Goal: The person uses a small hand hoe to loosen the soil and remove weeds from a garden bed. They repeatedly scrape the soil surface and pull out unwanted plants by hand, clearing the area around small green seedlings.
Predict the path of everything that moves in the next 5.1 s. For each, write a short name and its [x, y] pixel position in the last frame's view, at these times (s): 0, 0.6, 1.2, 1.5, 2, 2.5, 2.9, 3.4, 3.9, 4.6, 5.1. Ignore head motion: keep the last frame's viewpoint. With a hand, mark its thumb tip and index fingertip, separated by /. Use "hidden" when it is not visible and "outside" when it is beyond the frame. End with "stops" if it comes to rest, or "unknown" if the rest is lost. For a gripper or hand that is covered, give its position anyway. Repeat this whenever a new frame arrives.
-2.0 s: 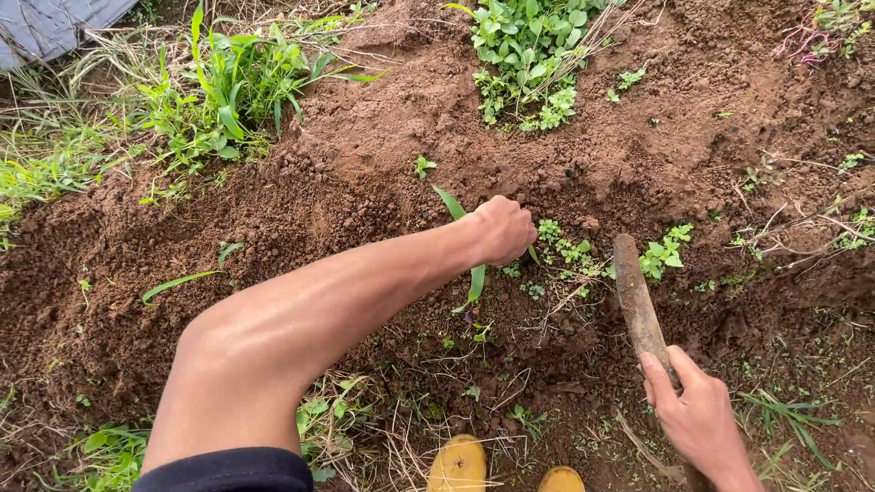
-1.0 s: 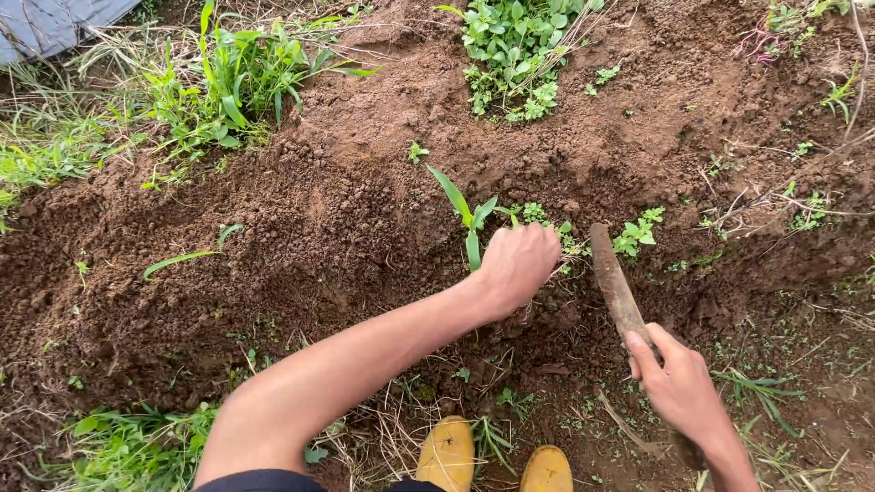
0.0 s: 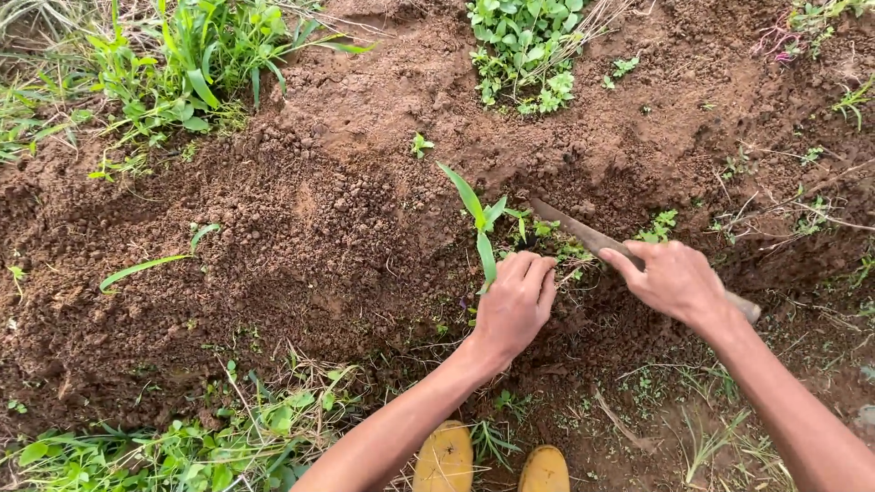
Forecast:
wooden-handled weeding blade: [636, 258] [634, 325] [637, 302] [618, 312] [571, 328] [624, 382] [601, 308] [596, 278] [609, 284] [651, 304] [619, 303]
small leafy weed clump: [565, 250] [581, 287] hidden hidden hidden hidden hidden hidden hidden hidden hidden
left hand: [552, 275]/[552, 259] [568, 299]/[577, 282] [559, 298]/[539, 260] [579, 278]/[560, 251] [550, 264]/[554, 255] [491, 358]/[510, 342] [505, 316]/[499, 301] [489, 276]/[492, 273] [496, 275]/[501, 264] [516, 300]/[515, 293] [471, 298]/[474, 275]
right hand: [609, 251]/[624, 241] [614, 327]/[615, 322] [619, 296]/[633, 291] [605, 303]/[608, 319] [564, 300]/[555, 328] [600, 382]/[609, 382] [584, 324]/[582, 285] [568, 284]/[563, 262] [578, 288]/[578, 261] [640, 305]/[638, 305] [599, 303]/[614, 317]

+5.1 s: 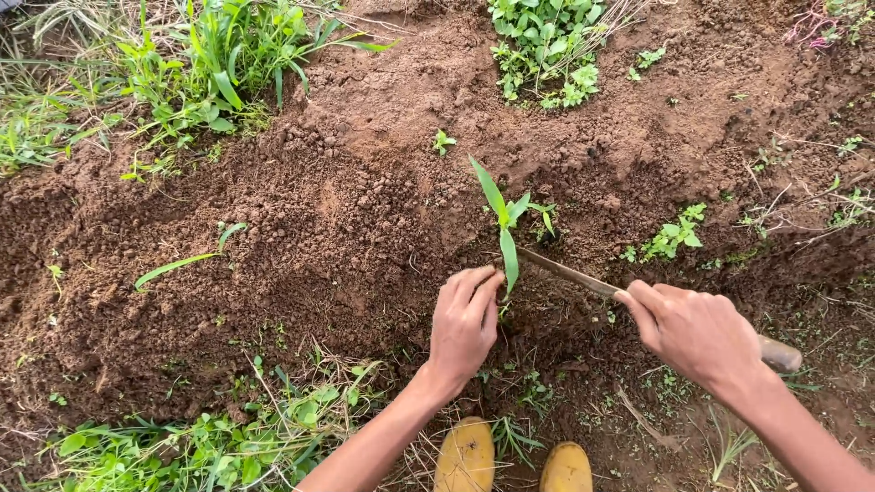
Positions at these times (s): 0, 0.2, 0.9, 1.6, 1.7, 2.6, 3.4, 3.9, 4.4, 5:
wooden-handled weeding blade: [648, 302] [643, 301] [697, 274] [660, 186] [653, 186] [633, 173] [670, 211] [668, 222] [682, 242] [684, 267]
left hand: [496, 297]/[499, 274] [513, 294]/[506, 264] [510, 341]/[504, 297] [514, 236]/[500, 230] [514, 238]/[508, 232] [490, 242]/[499, 222] [481, 219]/[492, 185] [489, 251]/[486, 206] [490, 244]/[479, 240] [500, 248]/[511, 226]
right hand: [627, 302]/[642, 317] [621, 300]/[639, 312] [687, 284]/[697, 280] [616, 184]/[632, 173] [614, 191]/[634, 192] [598, 176]/[621, 182] [633, 215]/[671, 225] [626, 225]/[663, 234] [649, 240]/[659, 235] [654, 262]/[662, 251]

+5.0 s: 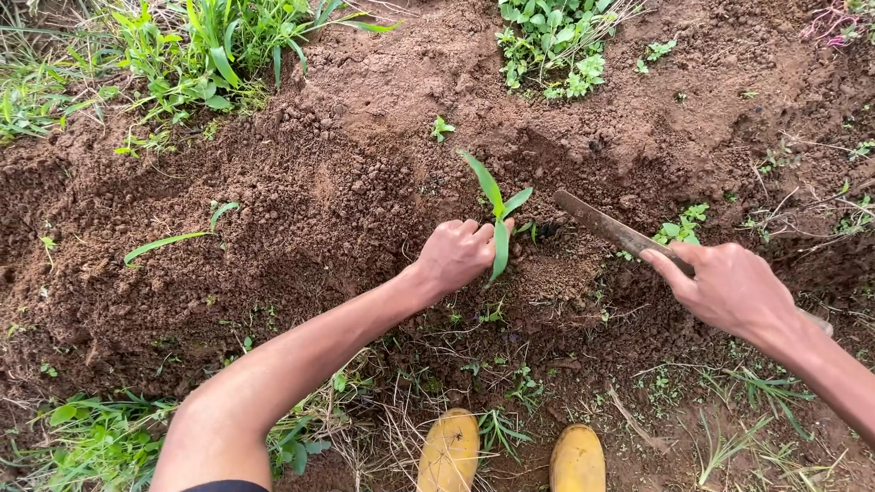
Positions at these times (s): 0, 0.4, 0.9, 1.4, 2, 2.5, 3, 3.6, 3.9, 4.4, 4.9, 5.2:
wooden-handled weeding blade: [684, 267] [681, 267] [654, 282] [671, 282] [671, 280] [673, 286] [673, 285] [676, 290] [677, 288] [680, 278] [671, 256] [649, 222]
left hand: [496, 240]/[509, 218] [496, 251]/[508, 221] [506, 237]/[512, 209] [509, 270]/[506, 248] [532, 231]/[519, 206] [524, 227]/[523, 256] [524, 241]/[534, 207] [528, 215]/[526, 215] [552, 193]/[543, 195] [560, 165]/[547, 161] [540, 322]/[528, 329] [476, 360]/[481, 373]
right hand: [653, 261]/[662, 250] [651, 266]/[660, 252] [628, 275]/[633, 301] [638, 278]/[639, 276] [641, 281]/[650, 276] [645, 285]/[648, 302] [642, 286]/[644, 287] [650, 290]/[649, 288] [652, 289]/[648, 292] [657, 277]/[653, 282] [647, 255]/[649, 257] [639, 220]/[635, 222]

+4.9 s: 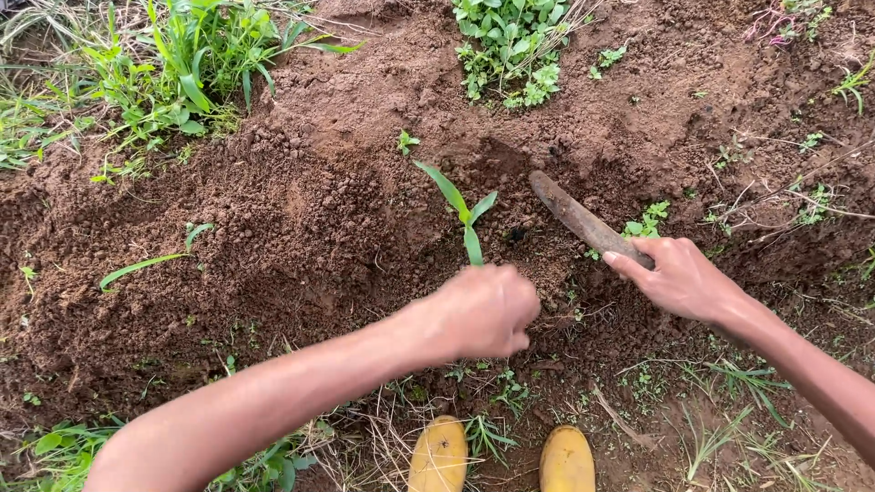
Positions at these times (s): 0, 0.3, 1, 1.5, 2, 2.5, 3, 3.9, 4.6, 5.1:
wooden-handled weeding blade: [634, 258] [611, 226] [585, 182] [589, 183] [621, 252] [645, 256] [611, 237] [595, 203] [582, 196] [621, 163]
left hand: [508, 329]/[495, 337] [455, 369]/[460, 382] [442, 223]/[449, 214] [429, 268]/[451, 245] [449, 213]/[459, 209] [467, 221]/[476, 226] [441, 200]/[459, 188] [412, 261]/[455, 229] [474, 230]/[464, 224] [471, 226]/[466, 213]
right hand: [610, 259]/[616, 260] [601, 225]/[599, 227] [551, 190]/[584, 190] [555, 186]/[584, 190] [613, 257]/[622, 254] [626, 260]/[630, 247] [590, 237]/[601, 254] [579, 201]/[595, 218] [557, 198]/[576, 211] [595, 164]/[614, 186]

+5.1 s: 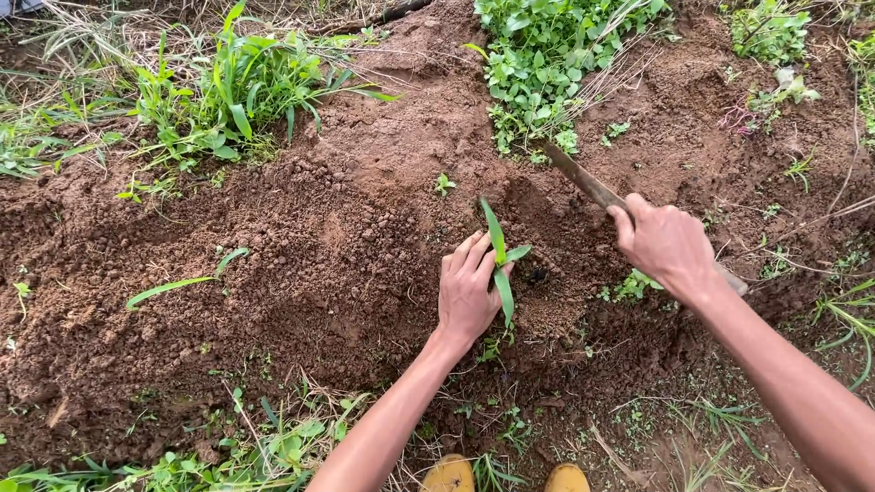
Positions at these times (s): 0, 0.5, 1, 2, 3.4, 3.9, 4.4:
wooden-handled weeding blade: [640, 219] [644, 260] [614, 268] [575, 255] [551, 215] [559, 218] [563, 230]
left hand: [509, 265]/[502, 253] [505, 268]/[499, 257] [501, 280]/[500, 258] [502, 280]/[497, 266] [399, 234]/[412, 216] [431, 196]/[429, 185] [429, 196]/[426, 194]
right hand: [618, 218]/[632, 238] [620, 255]/[634, 270] [592, 265]/[603, 281] [560, 251]/[574, 263] [532, 215]/[556, 226] [543, 218]/[565, 240] [543, 231]/[568, 249]

